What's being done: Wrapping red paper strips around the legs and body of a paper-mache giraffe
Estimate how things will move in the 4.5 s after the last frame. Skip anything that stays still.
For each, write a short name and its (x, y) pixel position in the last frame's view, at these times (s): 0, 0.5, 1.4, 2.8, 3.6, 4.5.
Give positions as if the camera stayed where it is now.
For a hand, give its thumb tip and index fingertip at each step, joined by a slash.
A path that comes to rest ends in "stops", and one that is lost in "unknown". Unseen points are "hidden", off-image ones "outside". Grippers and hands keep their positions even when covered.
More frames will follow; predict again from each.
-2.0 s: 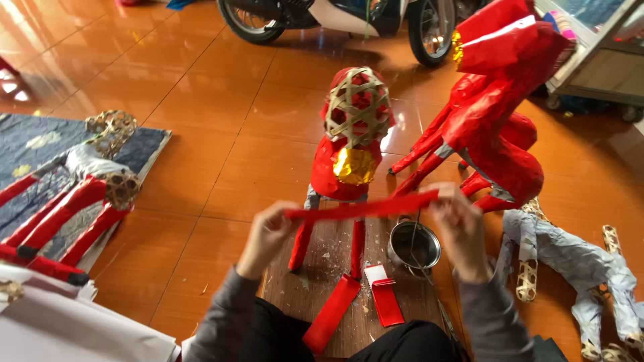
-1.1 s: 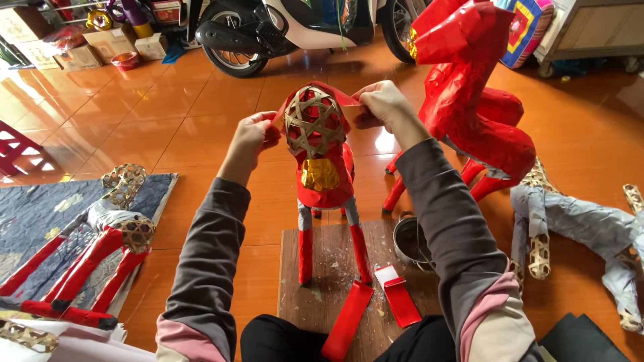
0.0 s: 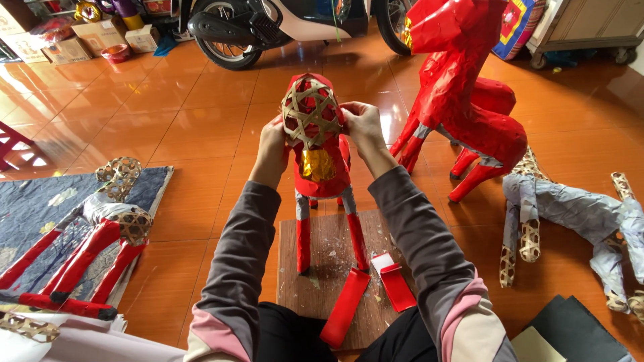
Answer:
red paper strip: (345, 307) (345, 307) (345, 307) (339, 289) (336, 290) (331, 287)
thin glue brush: (428, 264) (428, 264) (428, 264) (410, 248) hidden (347, 342)
left hand: (291, 127)/(297, 115) (273, 118)/(277, 105) (299, 286)/(298, 281) (338, 318)/(332, 317) stops
right hand: (339, 108)/(335, 106) (360, 110)/(346, 97) (350, 317)/(349, 313) (415, 270)/(417, 262) (394, 304)/(387, 302) outside/(362, 354)

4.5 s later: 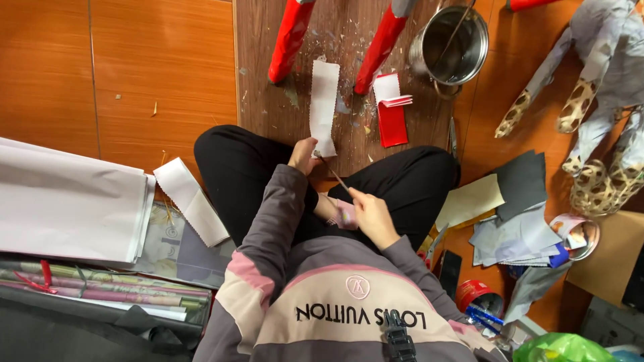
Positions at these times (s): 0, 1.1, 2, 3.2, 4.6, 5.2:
red paper strip: (323, 106) (324, 114) (342, 106) hidden hidden hidden
thin glue brush: (336, 176) (338, 107) (452, 85) (457, 115) stops
left hand: (321, 137)/(313, 138) (320, 143)/(314, 141) (329, 131)/(327, 120) unknown
right hand: (358, 200)/(350, 188) (350, 126)/(342, 109) (450, 120)/(459, 101) unknown

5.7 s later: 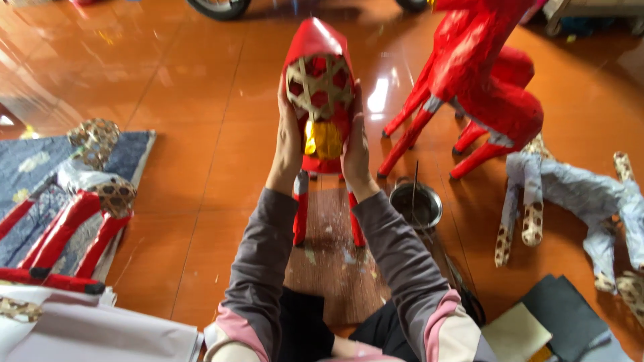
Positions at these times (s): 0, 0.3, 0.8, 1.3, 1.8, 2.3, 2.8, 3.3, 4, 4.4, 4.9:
red paper strip: (316, 38) hidden hidden hidden hidden hidden hidden hidden (305, 52) (305, 52) hidden
red paper strip with white back: (390, 264) (390, 264) (393, 263) (382, 268) (383, 262) (356, 274) (348, 288) (367, 288) (374, 275) (371, 278) (339, 275)
thin glue brush: (427, 240) (427, 240) (427, 240) (427, 240) (427, 240) (427, 240) (427, 240) (427, 240) (415, 231) (406, 233) (376, 287)
left hand: (278, 96)/(283, 72) (261, 147)/(253, 125) (334, 305)/(338, 302) (363, 298)/(357, 274) (330, 276)/(336, 283) (324, 258)/(315, 254) (349, 290)/(346, 288) (362, 298)/(359, 291) (364, 267)/(368, 263) (359, 269)/(359, 268) (344, 282)/(333, 275)
right hand: (361, 113)/(358, 83) (388, 169)/(382, 152) (386, 264)/(390, 256) (385, 278)/(387, 274) (383, 268)/(387, 268) (379, 277)/(383, 277) (355, 280)/(351, 273) (383, 278)/(391, 259) (418, 240)/(420, 236) (415, 254)/(414, 246) (384, 294)/(380, 293)

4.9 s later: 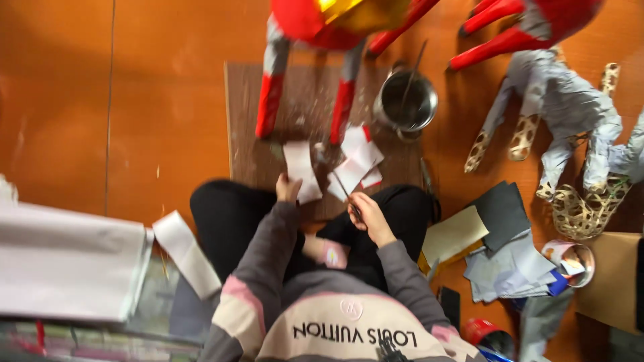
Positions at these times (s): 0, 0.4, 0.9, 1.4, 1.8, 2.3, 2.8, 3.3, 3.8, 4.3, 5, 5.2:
red paper strip with white back: (301, 169) (303, 171) (297, 166) (295, 166) (299, 175) (301, 175) (298, 173) (296, 157) (305, 162) (384, 82) hidden outside
thin glue brush: (345, 191) (305, 167) (318, 211) (311, 218) (310, 182) (311, 173) (302, 169) (407, 139) stops
left hand: (307, 176)/(293, 168) (310, 182)/(301, 178) (295, 179)/(296, 182) (293, 178)/(290, 180) (298, 186)/(298, 187) (297, 189)/(293, 190) (296, 187)/(291, 187) (290, 173)/(287, 175) (301, 169)/(296, 150) (216, 23)/(221, 22) outside outside
right hand: (353, 198)/(348, 197) (325, 185)/(318, 177) (334, 229)/(327, 221) (327, 237)/(321, 228) (328, 205)/(320, 193) (325, 197)/(317, 180) (319, 190)/(315, 179) (364, 143)/(371, 118) (314, 168)/(313, 158) (469, 29)/(450, 55) outside outside

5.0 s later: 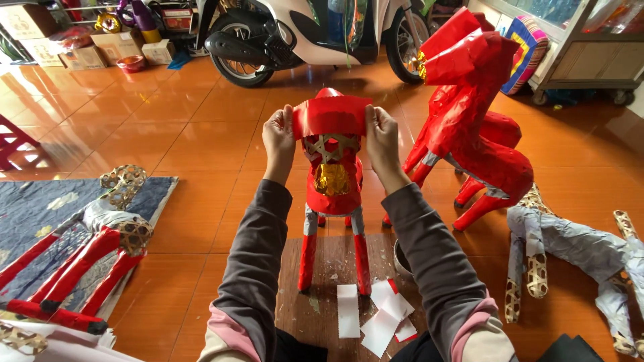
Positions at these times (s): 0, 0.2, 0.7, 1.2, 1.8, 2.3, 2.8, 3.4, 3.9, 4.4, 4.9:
red paper strip with white back: (330, 116) (331, 117) (327, 117) (328, 115) (326, 130) stops
red paper strip with white back: (348, 311) (348, 311) (348, 311) (348, 311) (348, 311) (348, 311) (348, 311) (344, 318) (336, 338) (337, 341) (334, 332)
thin glue brush: (433, 282) (433, 282) (433, 282) (433, 282) (433, 282) (433, 282) (412, 273) (397, 278) (380, 345) (337, 325) outside
left hand: (286, 105)/(292, 127) (298, 104)/(301, 128) (302, 107)/(304, 124) (295, 127)/(304, 120) (259, 211)/(295, 191) unknown
right hand: (366, 103)/(362, 127) (364, 106)/(358, 129) (356, 113)/(354, 116) (363, 116)/(349, 94) (390, 284)/(383, 287) (385, 316)/(382, 317) (415, 287)/(411, 275) (402, 301)/(400, 298) (384, 339)/(379, 339) (353, 347)/(345, 334) outside

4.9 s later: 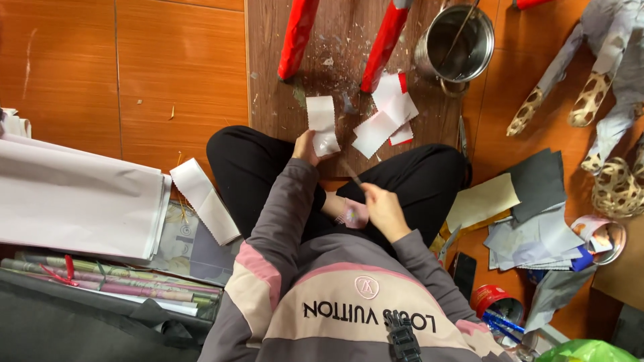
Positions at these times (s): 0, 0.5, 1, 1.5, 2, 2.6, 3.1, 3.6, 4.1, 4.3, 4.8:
red paper strip with white back: (323, 125) (328, 132) (325, 134) (324, 135) (326, 133) (326, 130) (356, 110) (313, 133) (313, 133) (318, 130) (360, 89)
thin glue brush: (351, 173) (354, 145) (349, 128) (355, 126) (409, 83) (450, 58) (458, 95) stops
left hand: (317, 125)/(316, 126) (325, 138)/(319, 142) (321, 144)/(316, 146) (323, 143)/(317, 145) (340, 141)/(324, 139) (328, 146)/(334, 140) (347, 119)/(355, 100) (327, 65)/(326, 58) (293, 117)/(290, 109) (296, 129)/(291, 122) (347, 96)/(342, 89)
right hand: (369, 194)/(361, 185) (373, 174)/(366, 160) (363, 155)/(357, 136) (371, 156)/(363, 140) (408, 117)/(410, 100) (436, 105)/(445, 84) (381, 130)/(377, 109) (389, 93)/(383, 84) (383, 163)/(379, 156) (376, 162)/(372, 156) (370, 143)/(363, 136)

